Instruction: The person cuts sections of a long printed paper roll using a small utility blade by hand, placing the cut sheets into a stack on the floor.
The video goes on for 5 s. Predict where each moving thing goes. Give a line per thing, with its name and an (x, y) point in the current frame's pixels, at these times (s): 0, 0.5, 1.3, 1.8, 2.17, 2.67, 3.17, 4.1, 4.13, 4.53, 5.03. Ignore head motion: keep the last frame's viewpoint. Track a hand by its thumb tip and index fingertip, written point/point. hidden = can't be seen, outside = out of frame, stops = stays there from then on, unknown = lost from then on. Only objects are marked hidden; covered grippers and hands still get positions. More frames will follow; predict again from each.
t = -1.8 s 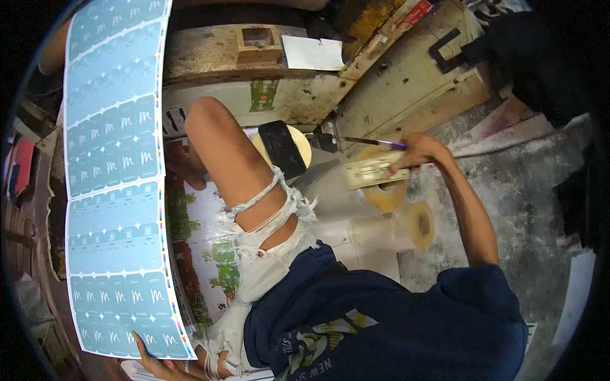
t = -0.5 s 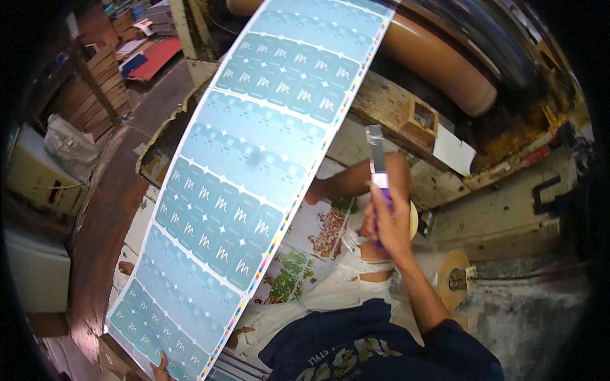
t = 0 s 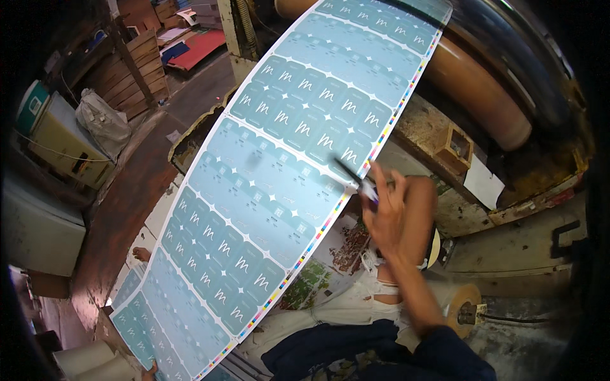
purple utility knife: (364, 188) (362, 112) (259, 133) (250, 189) (287, 191) (442, 71) (430, 86) (349, 81) (349, 83) (317, 90) (285, 163)
long blue printed paper strip: (262, 186) (375, 52) (341, 89) (337, 104) (337, 99) (325, 124) (327, 111) (368, 32) (369, 32) (363, 42) (354, 65)
blue printed cut sheet: hidden (224, 228) (236, 218) (258, 212) hidden hidden hidden hidden hidden hidden hidden
blue printed cut sheet: hidden hidden hidden hidden hidden hidden hidden (225, 212) (226, 213) (242, 198) (215, 211)
left hand: (159, 353)/(152, 348) (167, 318)/(160, 314) (218, 287)/(185, 273) (210, 226)/(230, 221) (218, 252)/(205, 243) (204, 296)/(190, 290) (204, 307)/(187, 309) (172, 292)/(168, 289) (175, 288)/(170, 285) (193, 262)/(178, 261) (265, 176)/(273, 174)
right hand: (369, 190)/(373, 176) (372, 121)/(364, 111) (290, 144)/(282, 139) (274, 189)/(274, 183) (307, 189)/(296, 182) (442, 68)/(438, 78) (433, 87)/(432, 92) (348, 83)/(353, 80) (350, 86)/(354, 84) (325, 103)/(334, 104) (323, 175)/(328, 161)

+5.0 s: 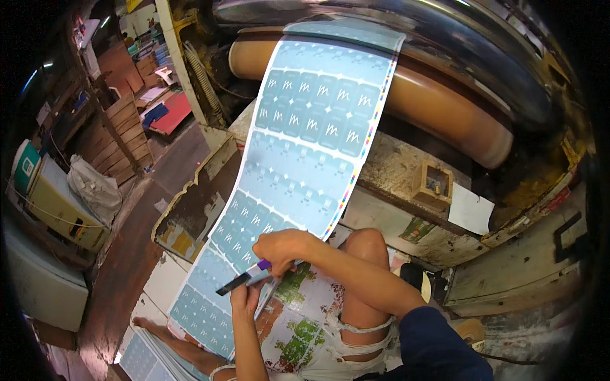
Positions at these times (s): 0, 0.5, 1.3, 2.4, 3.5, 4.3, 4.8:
purple utility knife: (252, 272) (323, 143) (397, 133) (344, 163) (293, 250) (342, 130) (404, 119)
long blue printed paper strip: (305, 157) (289, 185) (279, 200) (321, 112) (310, 158) (288, 182) (290, 181)
blue printed cut sheet: hidden hidden hidden (221, 297) (214, 311) stops
left hand: (245, 269)/(252, 264) (242, 315)/(235, 306) (215, 361)/(209, 354) (186, 364)/(179, 359) (272, 292)/(277, 288) (256, 294)/(255, 287) (248, 315)/(248, 311)
right hand: (283, 278)/(286, 265) (333, 158)/(325, 150) (395, 131)/(390, 131) (356, 171)/(347, 166) (317, 255)/(324, 245) (338, 137)/(340, 146) (407, 117)/(398, 117)

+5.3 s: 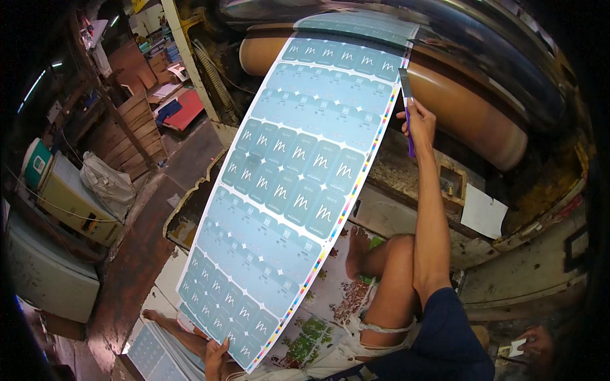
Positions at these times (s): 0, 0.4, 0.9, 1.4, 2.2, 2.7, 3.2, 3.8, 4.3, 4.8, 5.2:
purple utility knife: (409, 107) (393, 113) (385, 112) (374, 121) (330, 168) (303, 218) (301, 223) (332, 133) (408, 95) (411, 109) (389, 110)
long blue printed paper strip: (291, 186) (291, 183) (290, 180) (347, 81) (338, 115) (327, 131) (326, 130) (309, 164) (302, 175) (298, 190) (301, 181)
blue printed cut sheet: hidden hidden hidden (244, 268) (260, 246) (246, 259) (246, 259) (246, 259) hidden hidden hidden
left hand: (227, 341)/(226, 331) (220, 350)/(218, 340) (213, 365)/(206, 358) (198, 363)/(194, 364) (246, 323)/(212, 315) (270, 289)/(254, 284) (280, 235)/(289, 229) (253, 288)/(244, 281) (239, 317)/(230, 308) (230, 339)/(219, 331) (220, 356)/(211, 349)
right hand: (409, 100)/(406, 97) (395, 107)/(389, 111) (397, 115)/(382, 92) (377, 133)/(367, 125) (339, 181)/(352, 176) (327, 221)/(331, 213) (329, 231)/(330, 224) (337, 140)/(336, 140) (407, 96)/(404, 96) (402, 111)/(407, 100) (403, 123)/(388, 102)

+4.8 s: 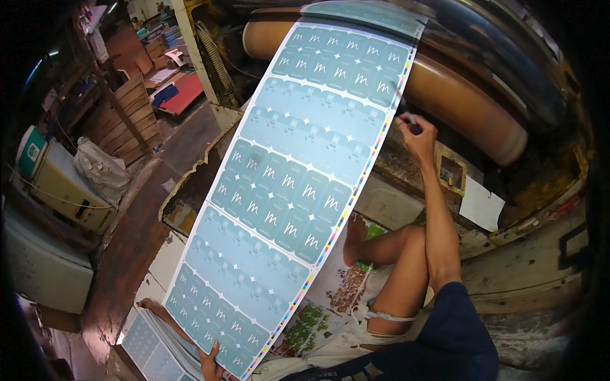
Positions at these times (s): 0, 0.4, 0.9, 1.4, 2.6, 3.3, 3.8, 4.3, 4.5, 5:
purple utility knife: (408, 118) (384, 118) (356, 144) (328, 164) (272, 271) (411, 105) (393, 122) (389, 110) (384, 107) (340, 122)
long blue printed paper strip: (286, 195) (285, 193) (334, 94) (325, 118) (308, 156) (295, 158) (284, 182) (280, 194) (340, 69) (298, 119)
blue printed cut sheet: hidden hidden (228, 268) (241, 250) (209, 292) (209, 292) hidden hidden hidden hidden
blue printed cut sheet: hidden hidden hidden hidden hidden hidden hidden hidden (253, 238) (241, 267)
left hand: (215, 344)/(205, 335) (206, 359)/(197, 351) (185, 350)/(178, 346) (201, 316)/(194, 314) (260, 261)/(259, 254) (244, 302)/(237, 295) (219, 338)/(214, 328) (208, 360)/(200, 354) (204, 364)/(193, 361) (189, 344)/(185, 341)
right hand: (399, 120)/(404, 108) (399, 132)/(384, 109) (367, 152)/(361, 144) (332, 177)/(340, 172) (298, 268)/(299, 260) (409, 101)/(404, 103) (399, 117)/(392, 116) (399, 124)/(388, 94) (400, 123)/(386, 100) (351, 136)/(357, 130)

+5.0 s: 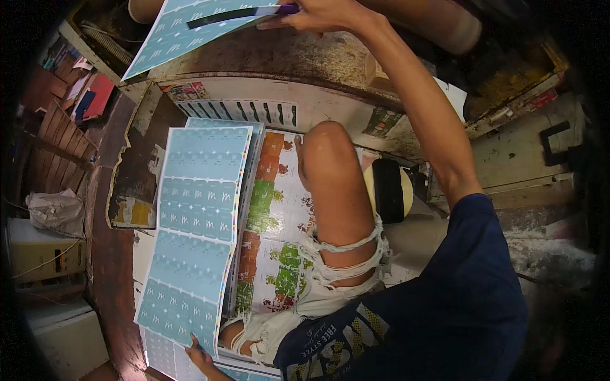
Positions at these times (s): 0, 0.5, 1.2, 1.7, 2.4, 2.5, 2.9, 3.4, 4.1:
purple utility knife: (259, 11) (237, 70) (221, 225) (292, 67) outside outside outside outside outside
long blue printed paper strip: (205, 24) (200, 50) (201, 83) (230, 83) (235, 86) (231, 84) (231, 82) outside outside
blue printed cut sheet: (195, 229) (207, 210) (171, 284) (171, 284) (171, 284) (171, 284) hidden hidden hidden
blue printed cut sheet: hidden hidden hidden hidden hidden hidden hidden (223, 125) (201, 201)
left hand: (194, 335)/(190, 333) (204, 293)/(178, 308) (236, 276)/(201, 276) (231, 219)/(228, 209) (236, 256)/(229, 251) (236, 262)/(228, 257) (236, 277)/(227, 272) (235, 299)/(224, 294) (200, 305)/(195, 305)
right hand: (277, 21)/(284, 16) (262, 71)/(246, 66) (252, 195)/(255, 187) (268, 238)/(266, 230) outside outside outside/(340, 1) outside outside

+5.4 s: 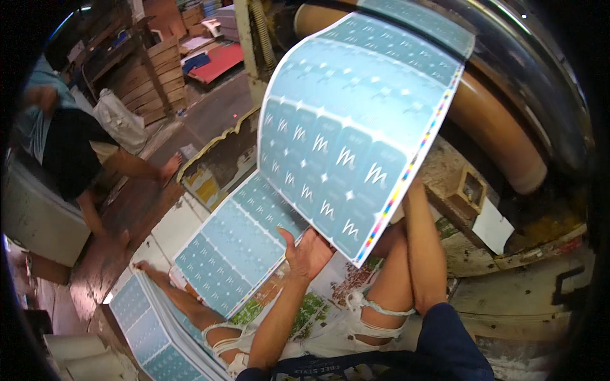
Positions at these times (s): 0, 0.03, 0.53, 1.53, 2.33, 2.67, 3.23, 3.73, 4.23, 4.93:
purple utility knife: hidden hidden (441, 156) (449, 118) (438, 167) (438, 154) (404, 141) (392, 153) (340, 189) (329, 172)
long blue printed paper strip: (353, 129) (357, 125) (344, 154) (323, 155) (313, 195) (316, 181) (385, 89) (385, 100) (355, 121) (330, 152)
blue printed cut sheet: hidden hidden hidden hidden hidden hidden (260, 242) (271, 225) (258, 240) (258, 240)
left hand: (290, 228)/(328, 218) (287, 224)/(325, 211) (291, 247)/(282, 238) (240, 284)/(234, 275) (207, 331)/(200, 321) (202, 331)/(196, 323) (183, 337)/(176, 333) (205, 289)/(197, 284) (241, 267)/(220, 260) (277, 251)/(274, 244)
right hand: (419, 131)/(398, 115) (419, 128)/(399, 114) (447, 138)/(437, 129) (453, 102)/(444, 103) (427, 169)/(433, 177) (439, 151)/(447, 131) (427, 153)/(410, 140) (394, 159)/(389, 154) (357, 198)/(357, 192) (335, 182)/(346, 186)

